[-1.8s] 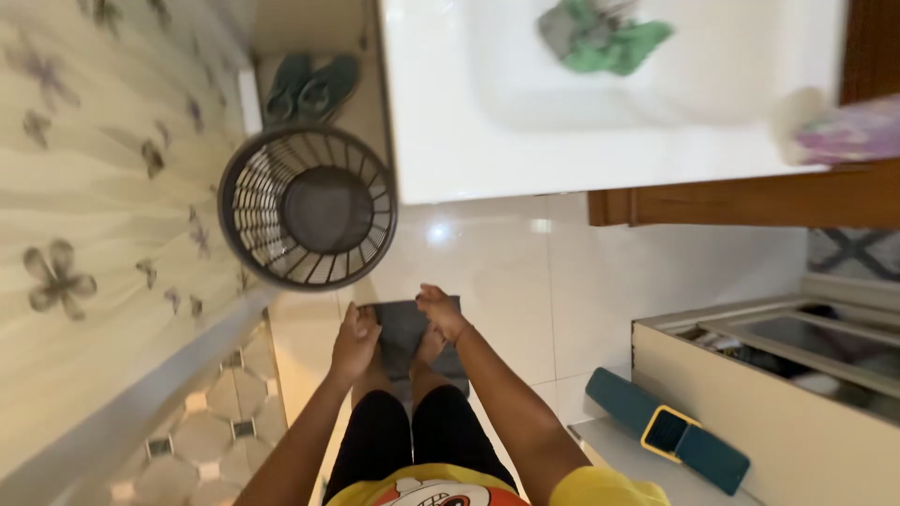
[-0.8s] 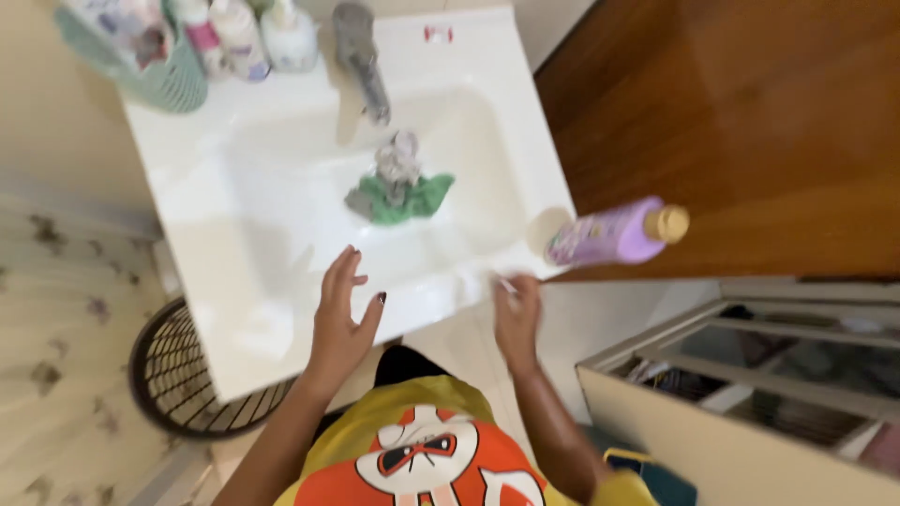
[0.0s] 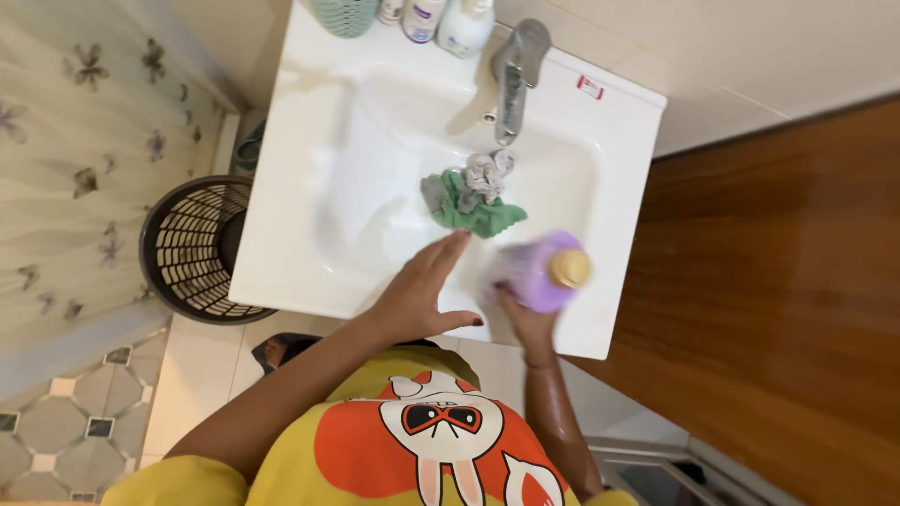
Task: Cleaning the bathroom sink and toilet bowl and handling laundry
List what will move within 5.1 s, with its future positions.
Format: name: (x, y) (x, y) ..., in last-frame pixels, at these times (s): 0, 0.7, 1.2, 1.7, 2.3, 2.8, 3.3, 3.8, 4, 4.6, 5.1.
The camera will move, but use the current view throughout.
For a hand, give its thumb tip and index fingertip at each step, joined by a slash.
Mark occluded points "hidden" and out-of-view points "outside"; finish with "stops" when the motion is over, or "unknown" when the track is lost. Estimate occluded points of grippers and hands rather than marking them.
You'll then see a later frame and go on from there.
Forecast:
purple bottle with gold cap: (541, 271) (286, 83) (279, 101) (270, 120) stops
bunch of green and grey cloths: (474, 195) (474, 195) (473, 183) (452, 228) (369, 252) (596, 324) (576, 317) (600, 263) (609, 241) (612, 237) (303, 255)
left hand: (476, 319)/(471, 235) (303, 125)/(244, 35) (318, 156)/(217, 75) (365, 222)/(299, 178) (383, 247)/(331, 201) (499, 288)/(502, 244) (534, 324)/(553, 286) (534, 276)/(539, 236) (526, 277)/(528, 237) (472, 302)/(476, 256) (289, 347)/(248, 296)
right hand: (486, 300)/(519, 276) (281, 174)/(335, 70) (448, 166)/(457, 159) (440, 245)/(442, 219) (367, 268)/(361, 242) (568, 336)/(592, 315) (554, 320)/(590, 292) unknown

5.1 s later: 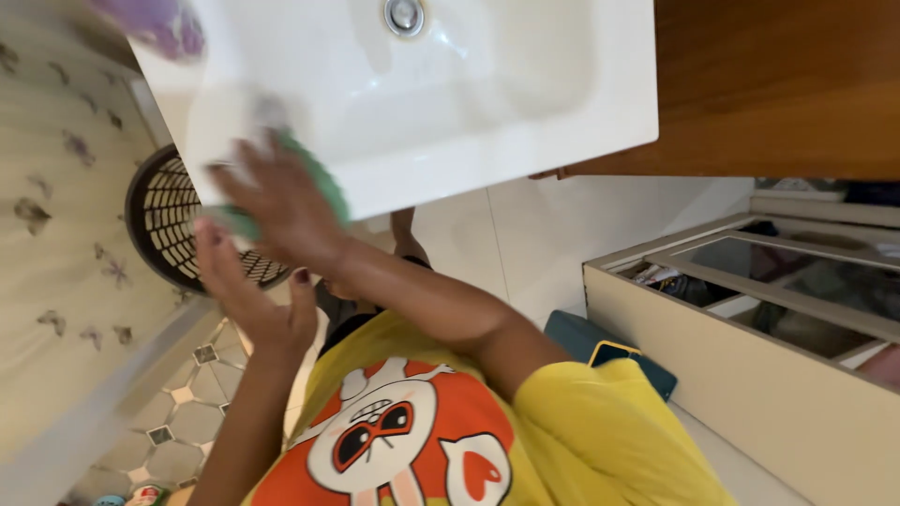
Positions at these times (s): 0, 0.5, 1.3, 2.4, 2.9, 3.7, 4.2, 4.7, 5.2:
purple bottle with gold cap: (155, 22) (155, 22) (155, 22) (155, 22) (155, 22) (164, 232) (212, 191) (194, 192) (185, 166)
bunch of green and grey cloths: (278, 176) (598, 129) outside outside (339, 102) outside (351, 122) outside (475, 61)
left hand: (311, 266)/(230, 232) (294, 313)/(234, 289) (410, 143)/(366, 88) (403, 94)/(345, 47) outside (217, 185)/(158, 188) (257, 152)/(186, 152) (272, 151)/(185, 160) (269, 141)/(143, 171)
right hand: (262, 242)/(215, 176) (559, 143)/(586, 110) outside outside (331, 86)/(303, 51) (213, 17)/outside (376, 135)/(339, 114) (410, 4)/outside (471, 101)/(455, 73)

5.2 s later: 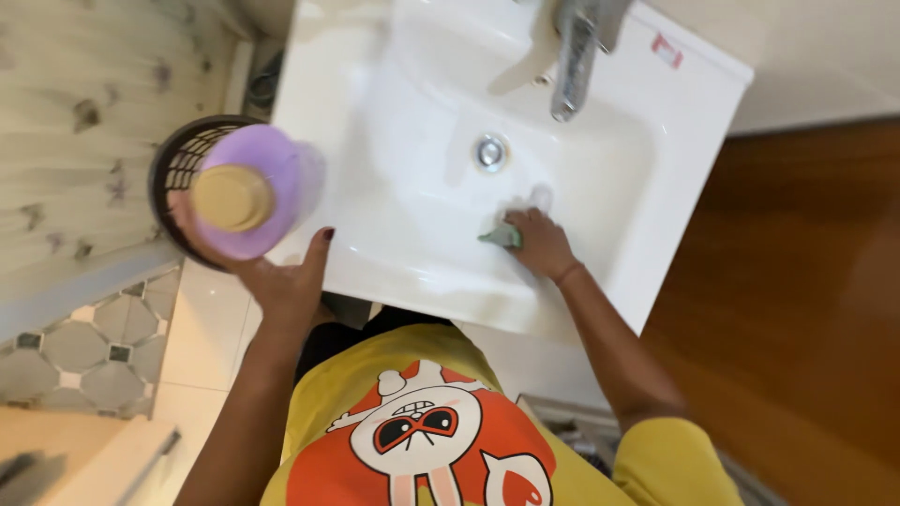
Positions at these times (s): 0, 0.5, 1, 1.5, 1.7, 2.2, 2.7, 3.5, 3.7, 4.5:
purple bottle with gold cap: (250, 191) (270, 228) (153, 505) outside outside outside outside outside outside outside
bunch of green and grey cloths: (517, 224) (453, 233) (453, 233) (453, 233) hidden hidden hidden hidden hidden hidden
left hand: (331, 227)/(222, 207) (302, 268)/(219, 217) outside/(115, 497) outside outside outside outside outside outside outside
right hand: (498, 251)/(498, 221) (398, 238)/(390, 169) outside outside outside outside outside outside outside outside

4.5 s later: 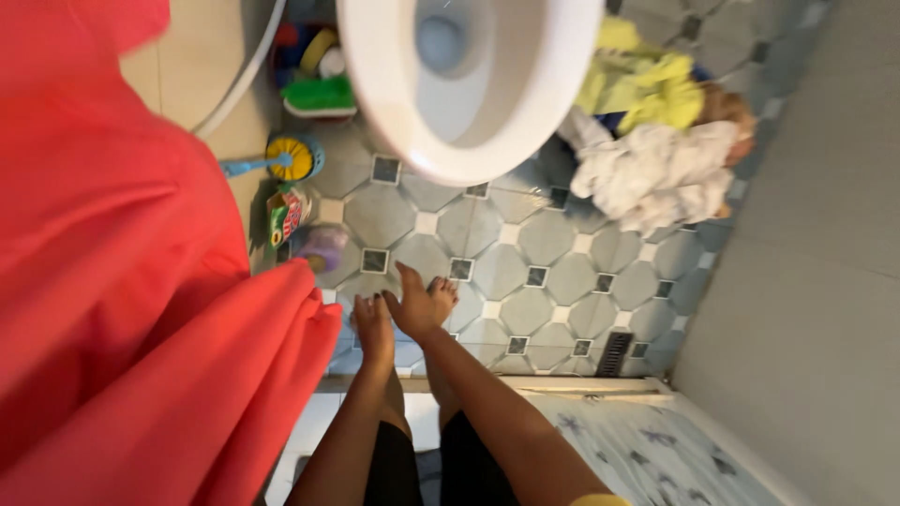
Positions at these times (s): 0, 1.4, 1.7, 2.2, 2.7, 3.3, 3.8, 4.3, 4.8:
red shirt with white print: (134, 288) outside outside outside (162, 296) stops
blue and yellow toilet brush: (270, 162) (270, 162) (270, 162) (270, 162) (265, 166) (310, 167) (459, 176) (498, 136) (470, 111)
white bidet sprayer with hose: hidden hidden hidden (192, 194) (192, 194) (196, 183) (412, 126) (487, 154) (414, 99)
left hand: (383, 291)/(357, 291) (229, 72)/outside (117, 252)/outside (167, 341)/(143, 330) (164, 213)/(86, 186) (176, 171)/(139, 140) (412, 106)/(394, 97) (478, 128)/(473, 131) (417, 88)/(389, 90)
right hand: (385, 293)/(396, 262) (471, 159)/(461, 147) (447, 180)/(439, 173) (265, 206)/(266, 200) (210, 177)/(219, 188) (349, 247)/(350, 244) (526, 285)/(506, 268) (544, 219)/(532, 205) (513, 157)/(503, 148)

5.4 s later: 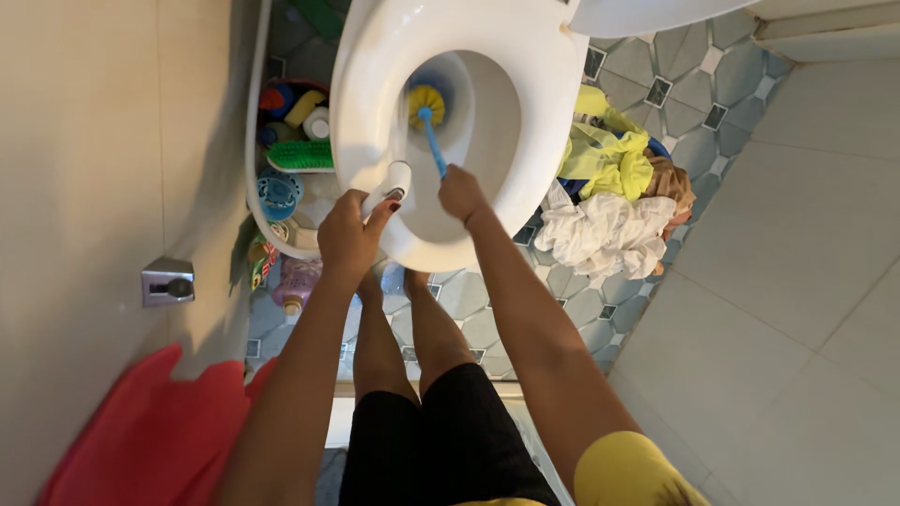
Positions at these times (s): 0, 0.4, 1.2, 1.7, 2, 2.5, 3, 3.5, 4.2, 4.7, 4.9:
blue and yellow toilet brush: (432, 136) (422, 117) (420, 114) (437, 116) (497, 117) (487, 129) (430, 128) (477, 137) (427, 191) (441, 125) (448, 143)
white bidet sprayer with hose: (392, 184) (390, 188) (391, 188) (413, 191) (413, 187) (391, 206) (400, 208) (409, 228) (402, 234) (412, 219) (414, 219)
left hand: (394, 203)/(368, 201) (392, 199)/(366, 200) (394, 199)/(370, 200) (417, 203)/(395, 207) (417, 198)/(394, 200) (395, 215)/(372, 216) (404, 224)/(381, 220) (415, 246)/(390, 239) (406, 243)/(383, 237) (421, 236)/(396, 228) (419, 237)/(394, 228)
right hand: (445, 185)/(447, 180) (420, 159)/(419, 160) (414, 193)/(418, 177) (445, 149)/(439, 149) (516, 166)/(509, 162) (505, 192)/(495, 177) (452, 195)/(451, 178) (494, 206)/(505, 201) (467, 287)/(456, 248) (472, 189)/(468, 171) (489, 219)/(480, 186)

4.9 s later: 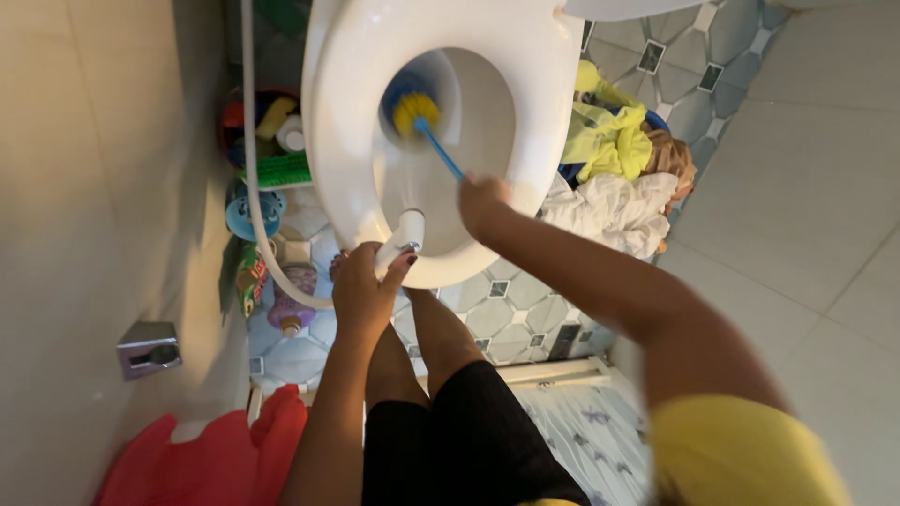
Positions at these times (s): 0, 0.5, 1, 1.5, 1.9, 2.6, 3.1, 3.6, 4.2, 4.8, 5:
blue and yellow toilet brush: (433, 142) (406, 137) (426, 132) (440, 137) (416, 143) (425, 226) (443, 216) (445, 303) (315, 339) (254, 275) (248, 274)
white bidet sprayer with hose: (406, 233) (404, 222) (401, 227) (405, 229) (405, 253) (400, 248) (413, 307) (238, 440) (174, 482) (172, 425) (181, 415)
left hand: (415, 259)/(386, 250) (410, 242)/(380, 235) (408, 248)/(377, 240) (415, 254)/(382, 244) (409, 285)/(384, 267) (400, 271)/(378, 272) (419, 336)/(389, 299) (256, 397)/(213, 416) (152, 438)/(143, 463) (187, 395)/(125, 413) (235, 397)/(148, 421)
right hand: (486, 221)/(473, 185) (418, 199)/(415, 196) (431, 198)/(429, 178) (450, 182)/(444, 172) (429, 201)/(429, 199) (491, 291)/(483, 270) (494, 294)/(487, 269) (508, 416)/(491, 369) (368, 386)/(350, 366) (264, 308)/(265, 297) (235, 315)/(259, 288)

